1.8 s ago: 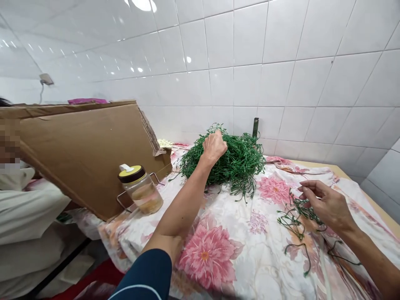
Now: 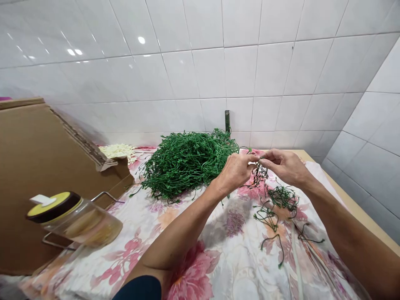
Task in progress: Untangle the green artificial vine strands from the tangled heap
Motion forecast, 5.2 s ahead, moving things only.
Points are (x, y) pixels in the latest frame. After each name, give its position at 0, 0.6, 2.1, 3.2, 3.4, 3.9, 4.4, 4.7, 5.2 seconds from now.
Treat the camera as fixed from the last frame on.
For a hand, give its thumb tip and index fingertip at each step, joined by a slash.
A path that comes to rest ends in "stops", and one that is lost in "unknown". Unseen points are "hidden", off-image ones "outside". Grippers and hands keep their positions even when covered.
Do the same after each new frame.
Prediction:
small bunch of green vine strands: (258, 171) (269, 169) (262, 166) (265, 162) (264, 161) (263, 172) (264, 177) (263, 173) (267, 172)
left hand: (255, 165)/(262, 162) (255, 163)/(252, 163) (257, 153)/(256, 151) (261, 163)/(261, 141) (263, 160)/(261, 142) (266, 162)/(263, 165) (265, 164)/(258, 171) (263, 156)/(257, 163) (270, 164)/(266, 166)
right hand: (261, 160)/(260, 160) (266, 155)/(265, 155) (272, 151)/(270, 146) (267, 157)/(264, 156) (268, 155)/(266, 153) (270, 158)/(267, 159) (276, 155)/(271, 156) (267, 159)/(267, 163) (274, 156)/(269, 155)

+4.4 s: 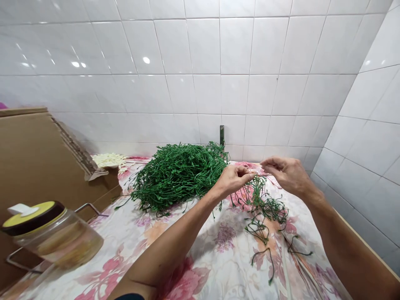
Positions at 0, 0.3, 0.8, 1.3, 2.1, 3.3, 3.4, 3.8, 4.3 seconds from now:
small bunch of green vine strands: (255, 188) (254, 184) (257, 183) (260, 185) (256, 184) (253, 183) (252, 183) (252, 170) (251, 168)
left hand: (255, 175)/(250, 182) (254, 168)/(248, 175) (259, 175)/(256, 178) (263, 180)/(259, 179) (259, 169)/(258, 174) (259, 171)/(258, 173) (258, 169)/(257, 171) (249, 164)/(249, 157) (250, 165)/(247, 154)
right hand: (265, 167)/(261, 168) (257, 171)/(257, 175) (263, 168)/(259, 167) (265, 167)/(264, 169) (263, 171)/(264, 171) (263, 167)/(264, 165) (263, 166)/(265, 165) (278, 157)/(277, 156) (258, 172)/(254, 172)

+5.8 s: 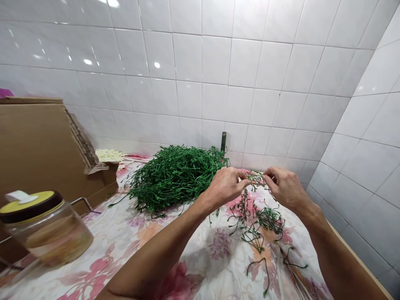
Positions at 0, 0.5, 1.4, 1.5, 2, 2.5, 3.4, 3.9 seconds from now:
small bunch of green vine strands: (249, 190) (249, 195) (243, 200) (242, 200) (241, 202) (240, 205) (251, 203) (262, 211)
left hand: (253, 182)/(248, 189) (254, 177)/(254, 178) (257, 178)/(255, 182) (257, 179)/(255, 182) (256, 179)/(256, 181) (257, 182)/(257, 182) (258, 190)/(260, 192) (265, 196)/(265, 197)
right hand: (264, 176)/(264, 180) (260, 175)/(260, 179) (262, 174)/(262, 179) (262, 175)/(262, 179) (259, 176)/(261, 179) (259, 180)/(259, 184) (265, 198)/(265, 200) (269, 199)/(268, 202)

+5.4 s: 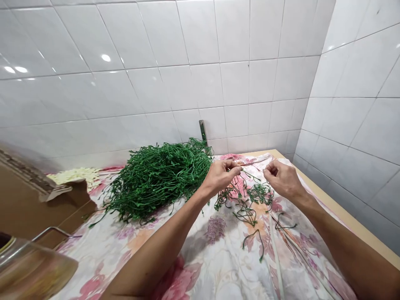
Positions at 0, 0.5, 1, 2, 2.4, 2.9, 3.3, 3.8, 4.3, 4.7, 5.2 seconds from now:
small bunch of green vine strands: (233, 188) (238, 195) (242, 196) (240, 200) (236, 200) (245, 200) (234, 196) (238, 197) (244, 197) (242, 196) (238, 199)
left hand: (241, 169)/(241, 174) (252, 174)/(251, 178) (250, 176)/(250, 180) (250, 178)/(254, 181) (254, 178)/(253, 184) (249, 179)/(250, 180) (244, 171)/(244, 175) (252, 174)/(251, 177) (254, 179)/(249, 181) (244, 178)/(244, 181) (247, 182)/(245, 188)
right hand: (265, 173)/(267, 176) (251, 177)/(250, 176) (256, 177)/(254, 179) (255, 180)/(254, 180) (256, 182)/(254, 182) (255, 182)/(254, 183) (254, 181)/(254, 183) (250, 179)/(247, 178) (254, 176)/(255, 178) (249, 180)/(250, 180) (249, 183)/(248, 182)

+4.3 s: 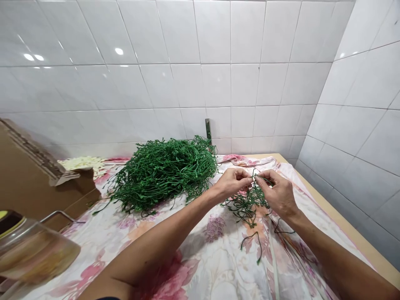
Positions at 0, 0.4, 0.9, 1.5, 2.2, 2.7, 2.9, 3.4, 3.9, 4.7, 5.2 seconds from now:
small bunch of green vine strands: (245, 197) (243, 197) (239, 199) (240, 203) (244, 204) (246, 204) (246, 204) (235, 203) (238, 201) (241, 203) (246, 202)
left hand: (256, 181)/(251, 182) (247, 179)/(246, 182) (250, 183)/(246, 189) (248, 186)/(246, 190) (249, 188)/(249, 189) (249, 190)/(250, 189) (246, 190)/(249, 190) (250, 183)/(245, 188) (252, 182)/(246, 187) (245, 183)/(247, 186) (245, 184)/(246, 186)
right hand: (257, 177)/(257, 180) (252, 182)/(252, 181) (252, 184)/(250, 183) (252, 186)/(252, 185) (256, 188)/(252, 189) (256, 191)/(253, 190) (254, 191)/(252, 191) (262, 178)/(262, 181) (247, 185)/(247, 186) stops

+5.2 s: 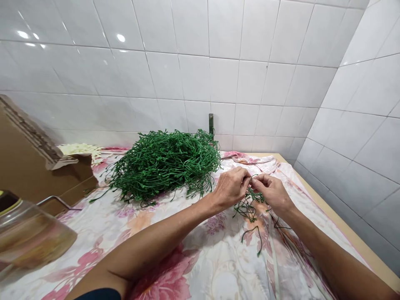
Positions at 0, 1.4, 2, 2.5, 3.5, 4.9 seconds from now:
small bunch of green vine strands: (249, 197) (250, 199) (238, 195) (240, 197) (242, 198) (245, 198)
left hand: (248, 179)/(249, 181) (242, 186)/(247, 185) (251, 177)/(248, 178) (254, 179)/(252, 181) (251, 179)/(250, 182) (251, 180)/(247, 185)
right hand: (251, 180)/(251, 184) (258, 182)/(258, 184) (264, 177)/(259, 176) (253, 181)/(250, 180) (253, 182)/(251, 185) (252, 183)/(253, 187)

